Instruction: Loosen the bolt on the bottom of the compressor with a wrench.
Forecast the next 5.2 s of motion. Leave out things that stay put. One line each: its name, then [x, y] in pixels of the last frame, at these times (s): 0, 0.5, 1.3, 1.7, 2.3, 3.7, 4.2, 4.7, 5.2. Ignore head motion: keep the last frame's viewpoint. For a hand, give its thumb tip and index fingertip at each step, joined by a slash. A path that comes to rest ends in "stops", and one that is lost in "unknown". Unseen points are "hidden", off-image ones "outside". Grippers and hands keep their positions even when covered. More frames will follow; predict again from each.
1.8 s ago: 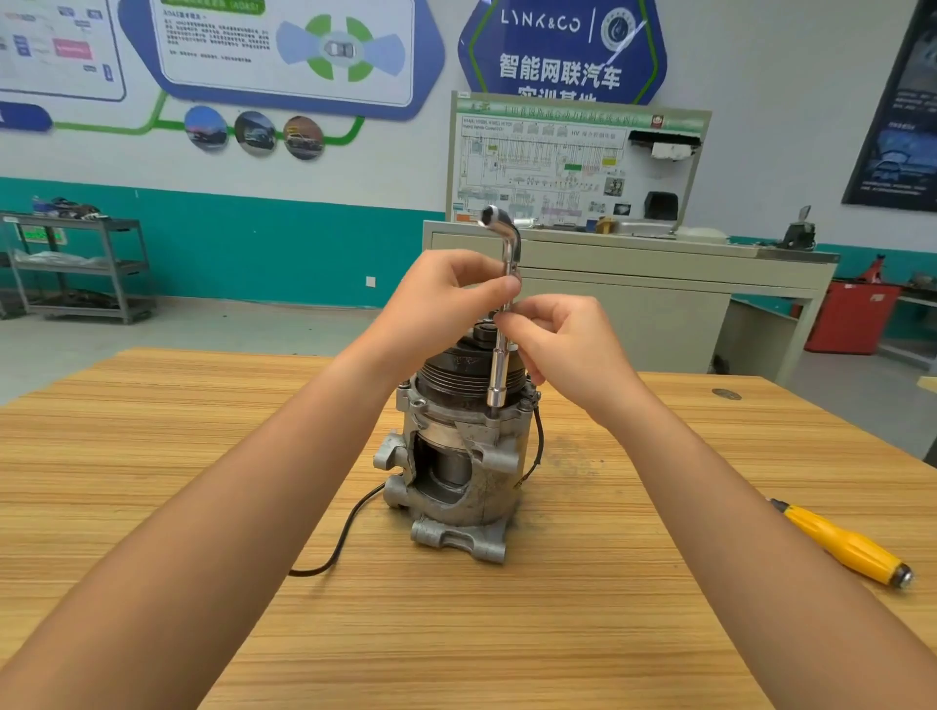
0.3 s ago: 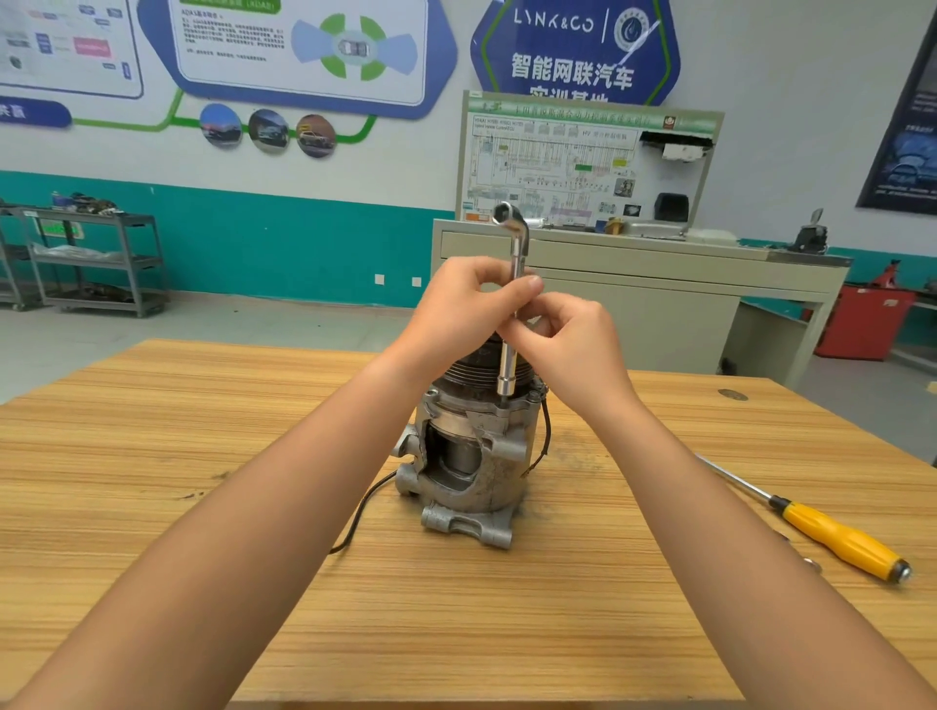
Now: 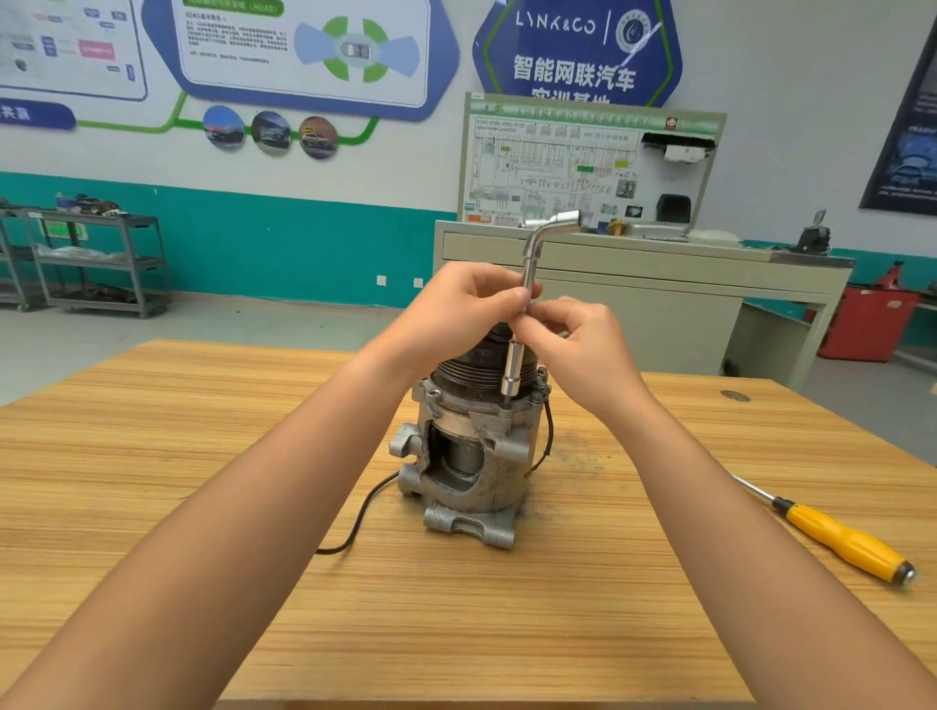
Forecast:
L-shaped chrome socket wrench: [524, 296] [518, 298] [600, 319] [564, 382] [565, 380] [556, 306] stops
short steel bolt: [508, 401] [508, 401] hidden hidden [200, 504] hidden [254, 483] stops
left hand: [527, 286]/[545, 287] [533, 288]/[550, 288] [522, 411]/[512, 382] [519, 358]/[511, 353] [205, 511]/[196, 506] [598, 239]/[614, 225] [607, 227]/[618, 230] [617, 230]/[612, 253] [569, 230]/[571, 241]
right hand: [510, 305]/[512, 329] [503, 323]/[496, 311] [573, 313]/[566, 325] [535, 380]/[539, 392] [533, 382]/[532, 399] [540, 291]/[549, 288] [538, 293]/[544, 292] [537, 299]/[542, 300] [536, 308]/[533, 332]

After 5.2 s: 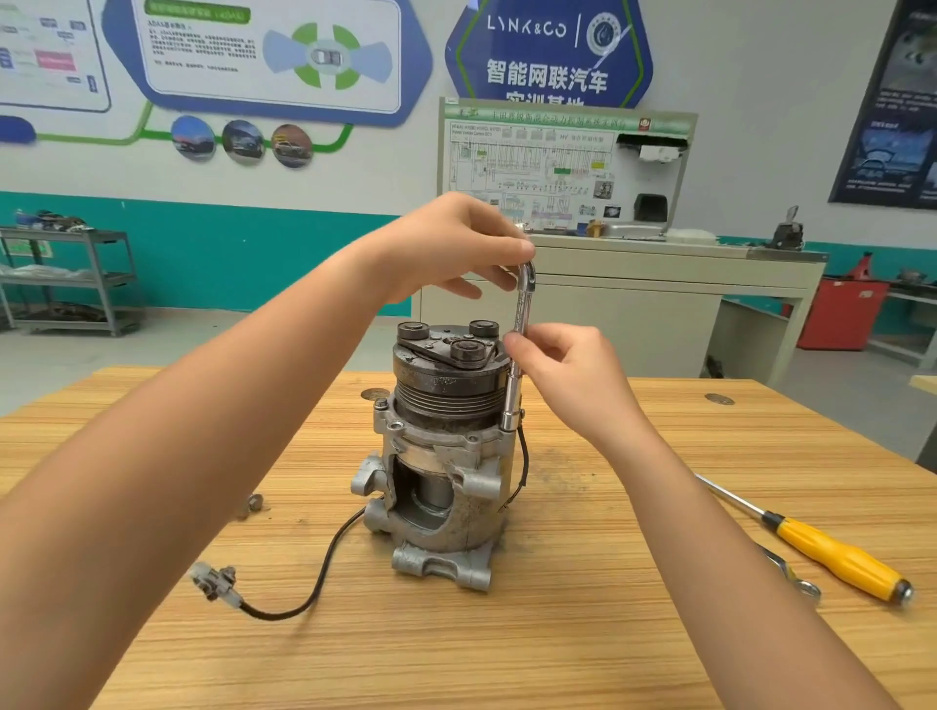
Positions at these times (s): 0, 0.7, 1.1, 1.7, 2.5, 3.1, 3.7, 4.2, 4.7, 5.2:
left hand: [534, 245]/[536, 256] [516, 313]/[545, 317] [538, 324]/[520, 329] [538, 314]/[518, 326] [532, 325]/[542, 329] [542, 316]/[535, 331] [536, 318]/[541, 313] [533, 317]/[538, 319] [527, 310]/[535, 322] [531, 322]/[523, 316]
right hand: [503, 330]/[501, 355] [506, 344]/[510, 356] [502, 349]/[498, 351] [502, 348]/[505, 354] [505, 346]/[509, 346] [502, 345]/[512, 353] [502, 346]/[499, 348] [504, 340]/[497, 338] [505, 346]/[504, 343] [491, 355]/[492, 345]

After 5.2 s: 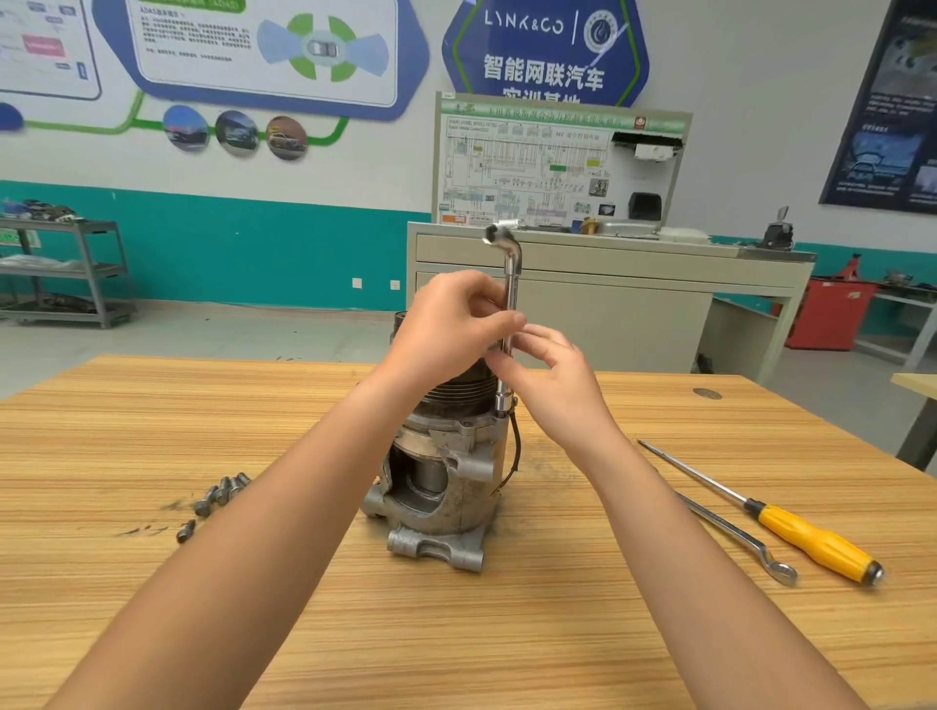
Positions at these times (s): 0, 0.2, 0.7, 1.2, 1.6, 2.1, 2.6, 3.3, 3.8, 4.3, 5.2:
left hand: [524, 311]/[516, 306] [533, 308]/[530, 300] [541, 294]/[534, 291] [527, 294]/[545, 283] [533, 283]/[523, 290] [540, 282]/[541, 282] [531, 290]/[548, 287] [555, 295]/[541, 287] [540, 276]/[542, 284] [535, 293]/[531, 281] [534, 294]/[534, 285]
right hand: [485, 344]/[486, 334] [488, 346]/[502, 356] [493, 333]/[494, 342] [499, 319]/[494, 329] [492, 319]/[487, 333] [484, 324]/[498, 341] [495, 332]/[497, 327] [488, 330]/[496, 320] [497, 316]/[506, 323] [498, 317]/[507, 321] [493, 322]/[494, 335]

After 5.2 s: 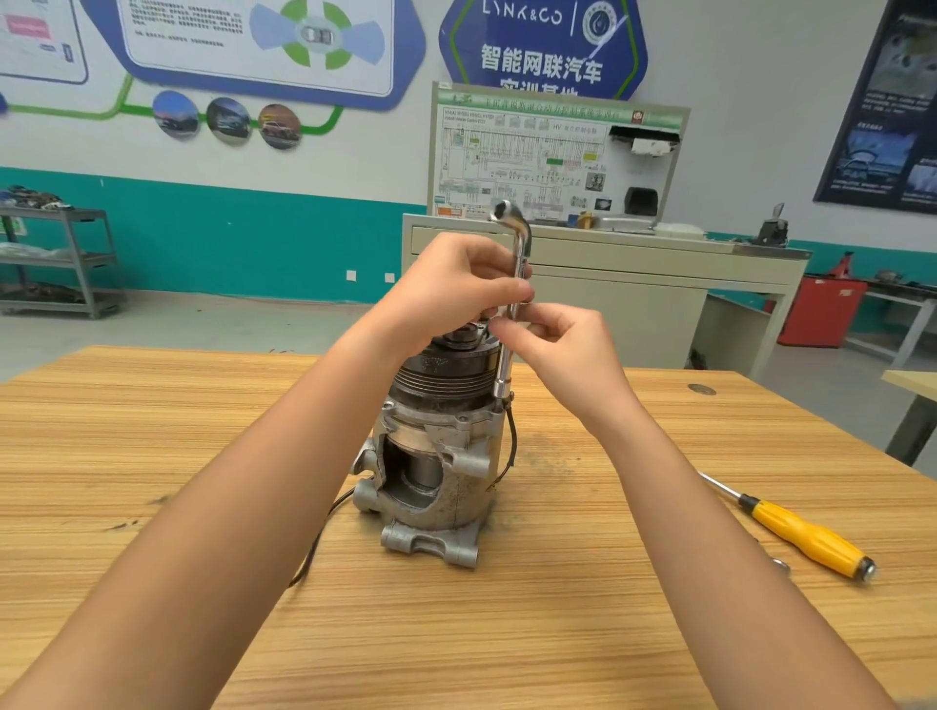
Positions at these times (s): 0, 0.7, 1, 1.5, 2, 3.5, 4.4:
left hand: [533, 286]/[533, 277] [542, 276]/[531, 275] [538, 282]/[533, 273] [535, 288]/[542, 280] [521, 284]/[533, 273] [546, 282]/[512, 278] [540, 276]/[513, 249]

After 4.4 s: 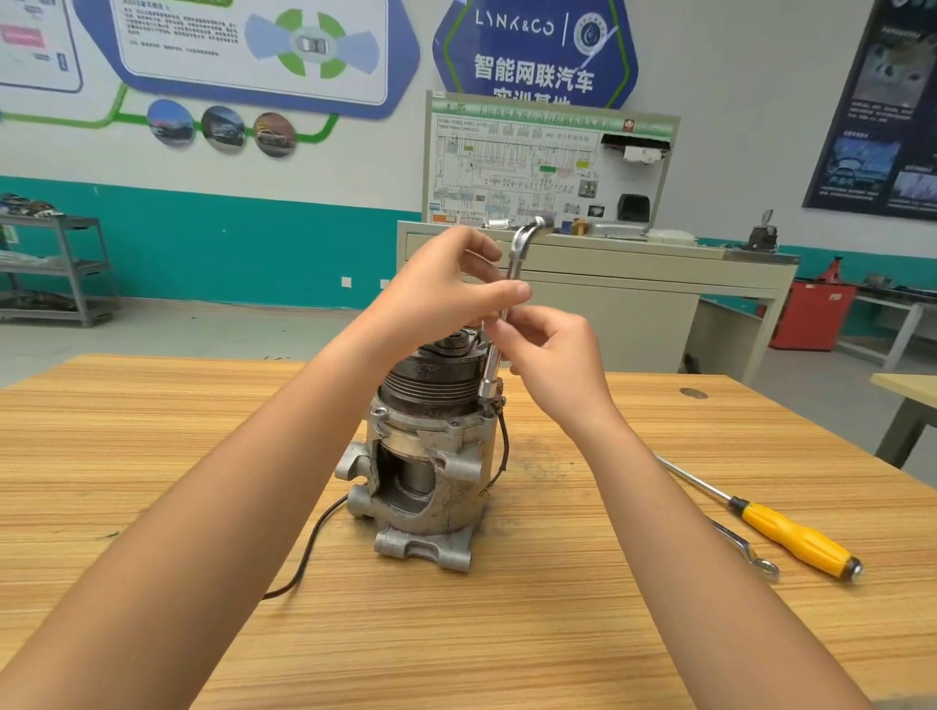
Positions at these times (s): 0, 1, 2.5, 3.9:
L-shaped chrome socket wrench: [505, 307] [527, 393] [546, 416] [468, 330]
grey metal compressor with pulley: [429, 439] [429, 439] [449, 439] [438, 456]
left hand: [529, 284]/[503, 257] [509, 315]/[520, 312] [469, 469]/[403, 403] [492, 269]/[521, 260]
right hand: [483, 313]/[478, 328] [499, 369]/[496, 378] [506, 404]/[512, 422] [450, 329]/[448, 349]

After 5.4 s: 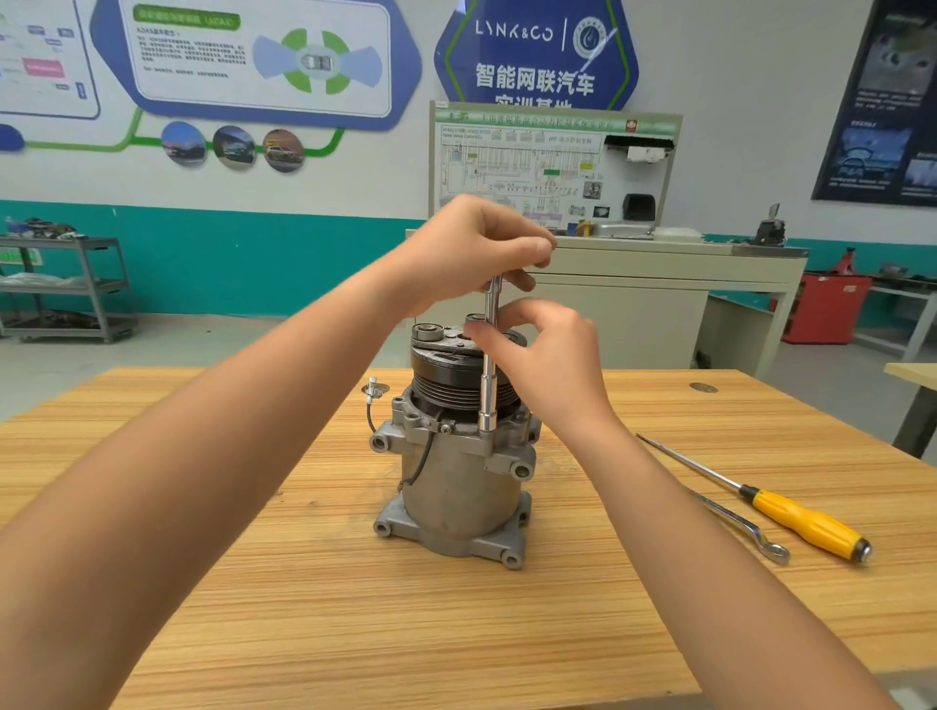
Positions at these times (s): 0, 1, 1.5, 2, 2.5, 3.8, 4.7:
left hand: [543, 245]/[561, 250] [507, 295]/[520, 297] [501, 304]/[508, 308] [515, 304]/[503, 294] [525, 309]/[514, 304] [518, 310]/[511, 293] [513, 307]/[498, 296]
right hand: [467, 312]/[480, 321] [478, 327]/[483, 333] [476, 338]/[481, 337] [472, 335]/[483, 347] [477, 343]/[485, 362] [479, 335]/[493, 344] [472, 346]/[481, 353]

